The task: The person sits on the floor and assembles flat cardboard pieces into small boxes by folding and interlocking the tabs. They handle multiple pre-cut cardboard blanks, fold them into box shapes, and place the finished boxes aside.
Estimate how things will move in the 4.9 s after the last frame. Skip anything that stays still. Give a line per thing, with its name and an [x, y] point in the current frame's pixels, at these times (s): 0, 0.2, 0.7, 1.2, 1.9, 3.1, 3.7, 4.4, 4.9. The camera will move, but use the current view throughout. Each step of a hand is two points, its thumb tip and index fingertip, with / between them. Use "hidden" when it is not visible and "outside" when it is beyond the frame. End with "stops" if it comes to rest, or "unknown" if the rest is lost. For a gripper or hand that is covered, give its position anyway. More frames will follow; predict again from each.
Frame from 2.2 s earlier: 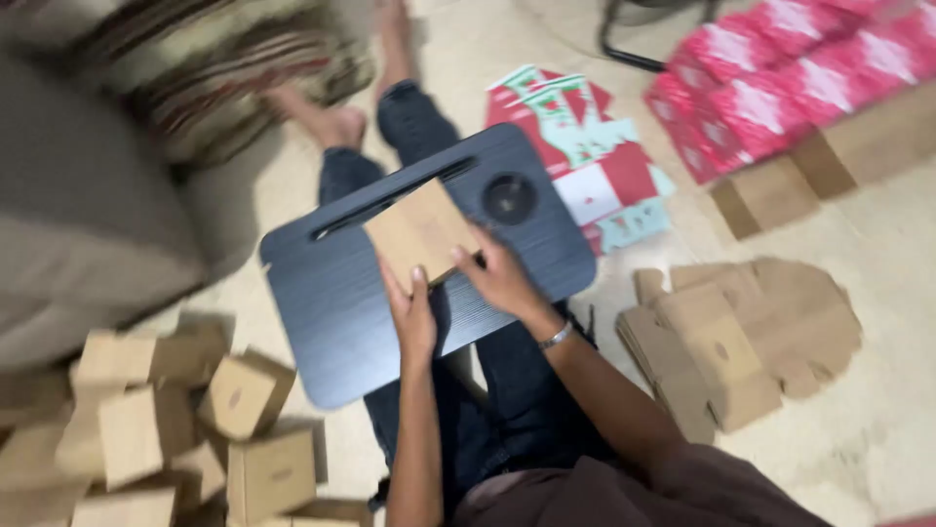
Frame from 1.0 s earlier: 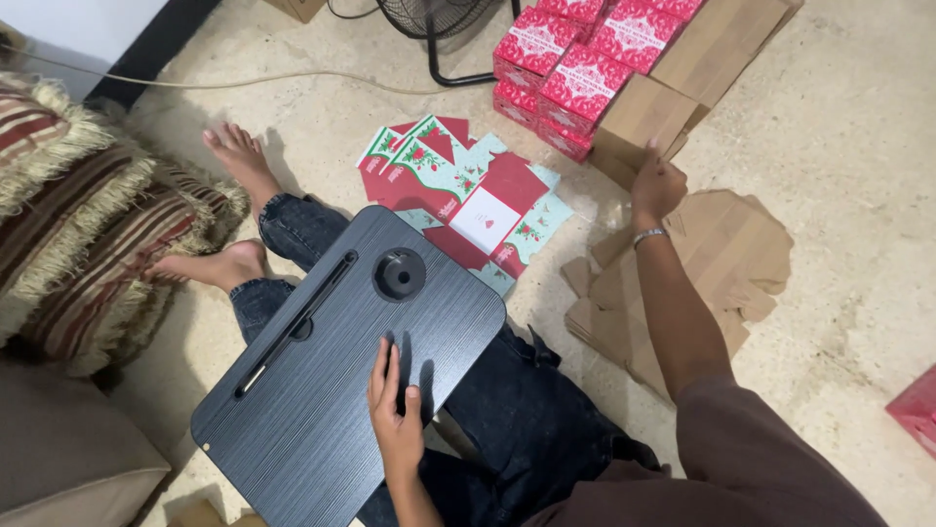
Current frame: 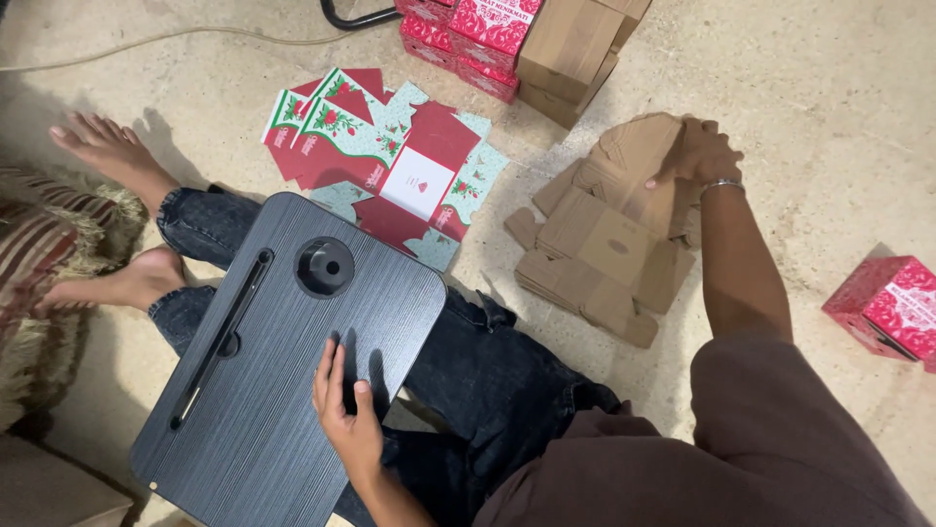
foldable brown cardboard box blank: [622, 220] [622, 219] [621, 216] [588, 210] [270, 410] [262, 448] [289, 427] [268, 439] [292, 419]
left hand: [361, 380]/[340, 346] [361, 379]/[341, 344] [362, 380]/[342, 346] [346, 394]/[319, 369] [223, 457]/[229, 453] [236, 452]/[228, 432] [308, 460]/[241, 398] [269, 488]/[267, 471] [328, 470]/[324, 447]
right hand: [649, 189]/[681, 123] [648, 188]/[689, 120] [677, 171]/[704, 133] [567, 175]/[590, 164] [239, 497]/[214, 486] [291, 509]/[276, 490] [266, 431]/[222, 396] [286, 471]/[282, 431] [268, 462]/[218, 429]

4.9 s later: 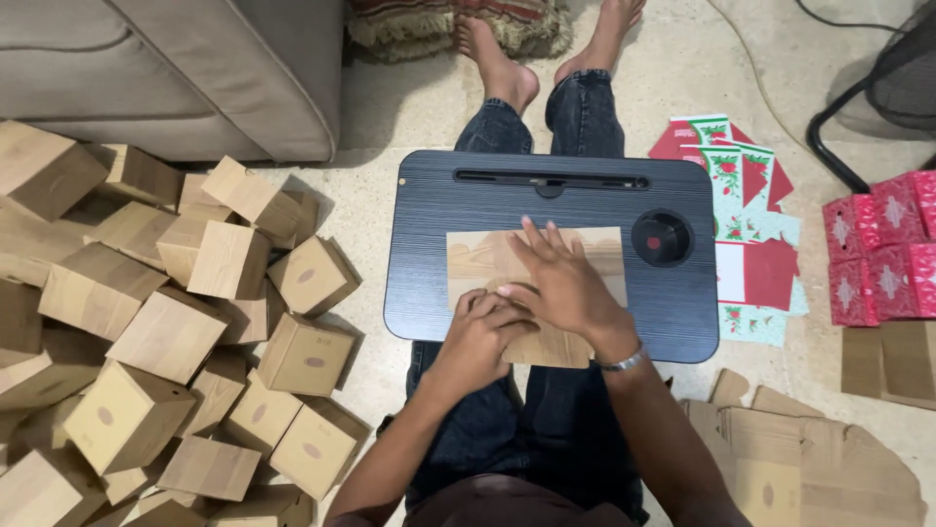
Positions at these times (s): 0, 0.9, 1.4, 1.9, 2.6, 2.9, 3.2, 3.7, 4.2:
foldable brown cardboard box blank: [535, 290] [546, 259] [515, 255] [522, 231] [501, 245] [497, 269] [499, 267] [501, 266] [506, 272]
left hand: [511, 343]/[534, 332] [518, 190]/[502, 131] [547, 390]/[556, 356] [513, 344]/[520, 301] [537, 371]/[538, 344] [557, 363]/[570, 319] [585, 335]/[587, 290] [514, 239]/[528, 166] [507, 242]/[526, 220]
right hand: [506, 292]/[509, 237] [531, 379]/[518, 306] [546, 321]/[547, 316] [525, 372]/[536, 313] [569, 306]/[590, 286] [599, 244]/[593, 242] [587, 262]/[594, 246] [571, 258]/[589, 223] [557, 246]/[610, 195]

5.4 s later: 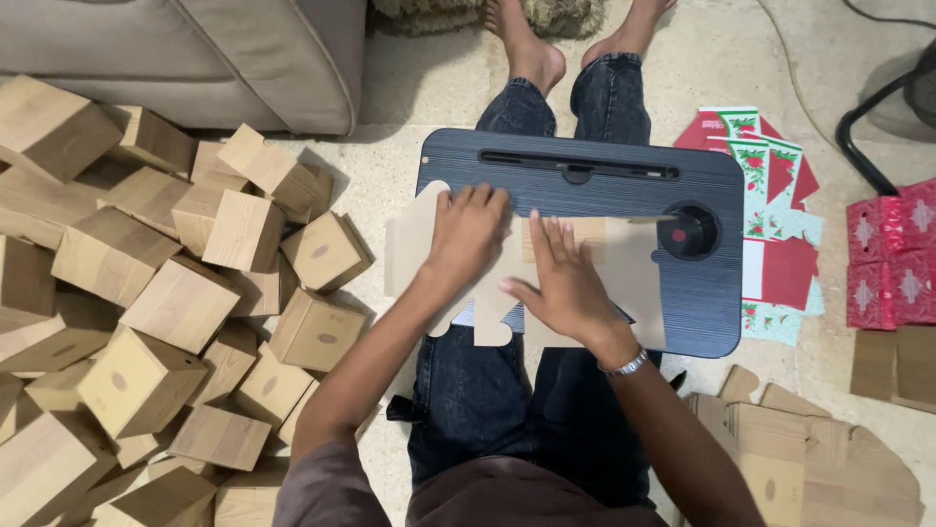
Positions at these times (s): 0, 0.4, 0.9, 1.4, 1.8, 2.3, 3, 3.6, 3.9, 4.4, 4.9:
foldable brown cardboard box blank: [524, 271] [521, 274] [524, 276] [518, 281] [512, 279] [518, 275] [541, 273] [548, 256] [551, 253] [526, 269] [533, 260]
left hand: [501, 235]/[501, 207] [489, 276]/[493, 237] [439, 247]/[414, 191] [425, 282]/[428, 246] [424, 355]/[424, 254] [432, 301]/[431, 261] [478, 323]/[470, 250] [517, 274]/[482, 203] [512, 259]/[497, 220] [502, 293]/[488, 244] [543, 282]/[507, 230]
right hand: [499, 282]/[534, 214] [481, 270]/[505, 223] [482, 252]/[469, 212] [435, 276]/[447, 215] [442, 351]/[429, 238] [444, 305]/[435, 238] [501, 362]/[486, 284] [517, 270]/[532, 213] [526, 275]/[536, 213] [567, 352]/[558, 298] [580, 293]/[624, 228]

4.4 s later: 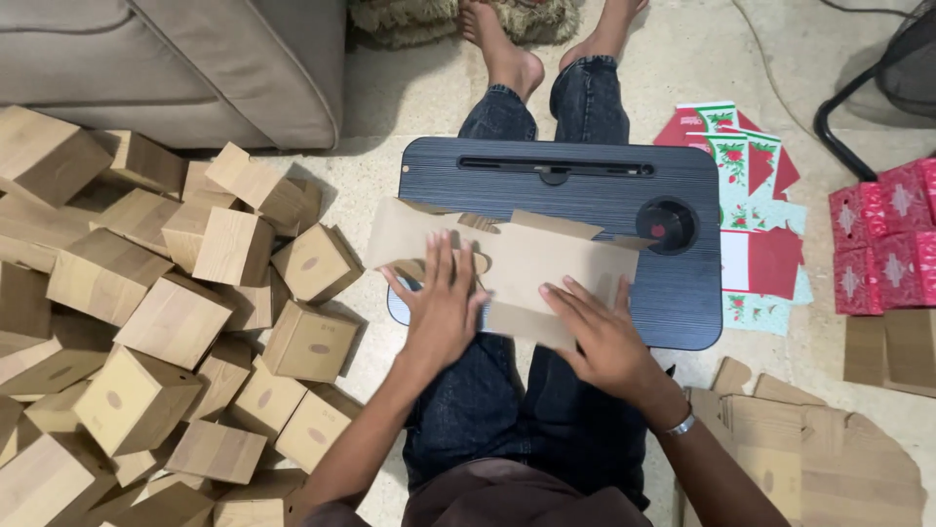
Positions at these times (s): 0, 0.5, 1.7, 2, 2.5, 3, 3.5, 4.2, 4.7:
foldable brown cardboard box blank: [509, 268] [516, 259] [486, 266] [499, 256] [489, 266] [482, 264] [480, 261] [481, 259] [493, 250]
left hand: [486, 292]/[470, 245] [526, 280]/[489, 231] [502, 302]/[478, 263] [524, 300]/[515, 293] [531, 290]/[530, 295] [529, 281]/[522, 293] [521, 272]/[522, 297] [522, 272]/[525, 262] [460, 298]/[414, 252]
right hand: [553, 348]/[541, 295] [563, 290]/[601, 224] [578, 301]/[597, 299] [573, 288]/[583, 288] [560, 290]/[561, 271] [562, 283]/[559, 273] [564, 286]/[563, 277] [552, 279]/[559, 279] [547, 286]/[547, 290]

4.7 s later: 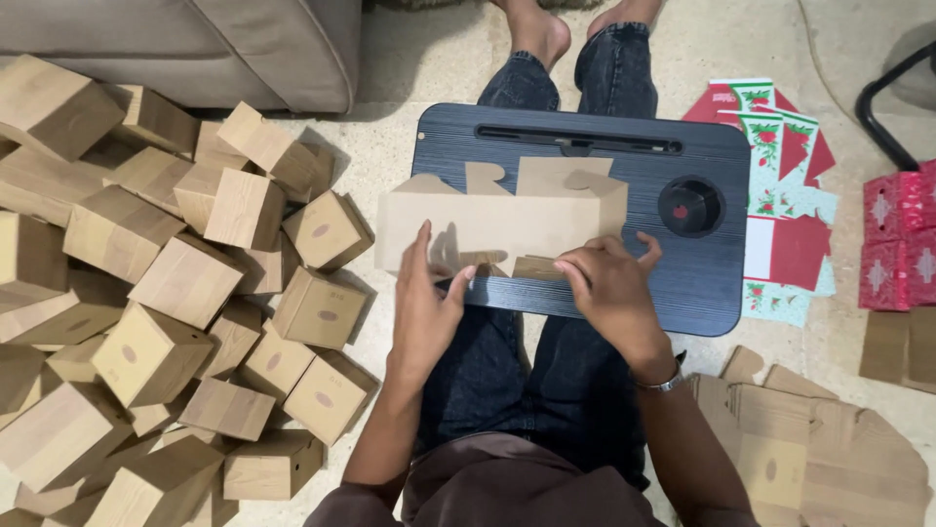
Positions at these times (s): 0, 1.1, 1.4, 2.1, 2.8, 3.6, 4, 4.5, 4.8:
foldable brown cardboard box blank: [505, 222] [514, 205] [538, 174] [529, 173] [503, 161] [489, 177] [518, 193] [524, 187] [525, 190]
left hand: [469, 270]/[424, 221] [517, 270]/[537, 270] [500, 262]/[510, 233] [540, 251]/[543, 247] [421, 226]/[420, 228] [481, 254]/[485, 253] [452, 235]/[445, 222] [479, 235]/[486, 219] [482, 244]/[495, 228]
right hand: [558, 263]/[558, 267] [536, 270]/[538, 246] [508, 308]/[515, 263] [571, 243]/[579, 234] [518, 226]/[528, 243] [496, 238]/[486, 233] [541, 197]/[543, 199] [496, 233]/[488, 227] [514, 268]/[498, 261]

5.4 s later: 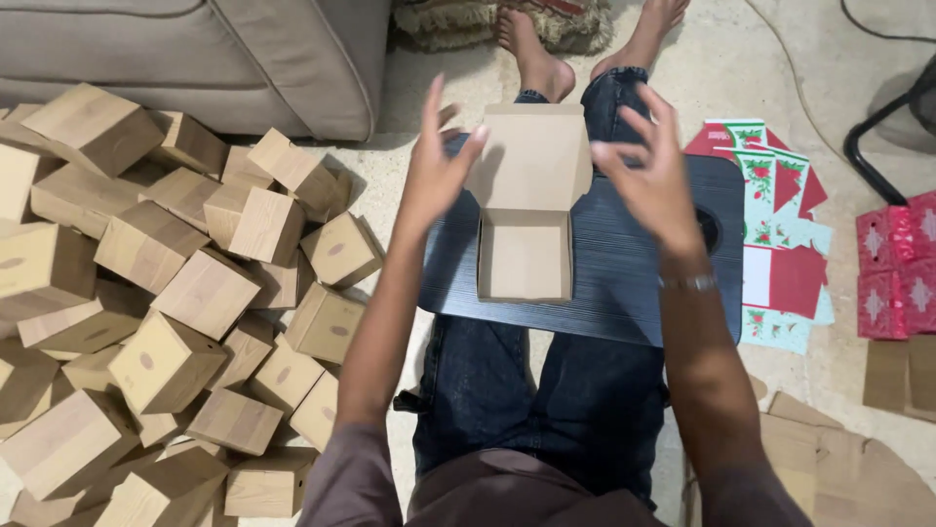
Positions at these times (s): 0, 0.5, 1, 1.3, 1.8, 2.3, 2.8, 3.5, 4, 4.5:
foldable brown cardboard box blank: [528, 208] [536, 215] [548, 219] [553, 229] [552, 240] [550, 234] [550, 234] [540, 220] [542, 223] [647, 301]
left hand: [483, 128]/[436, 77] [503, 146]/[515, 149] [489, 216]/[507, 194] [507, 227]/[495, 193] [514, 237]/[503, 218] [507, 246]/[501, 234] [507, 250]/[498, 221] [526, 261]/[528, 251] [517, 273]/[510, 231] [618, 320]/[594, 247]
right hand: [597, 145]/[642, 87] [576, 150]/[564, 131] [616, 224]/[604, 210] [609, 220]/[606, 247] [596, 249]/[604, 270] [586, 254]/[583, 266] [589, 257]/[587, 265] [568, 258]/[554, 236] [592, 260]/[629, 207] [673, 348]/[706, 305]

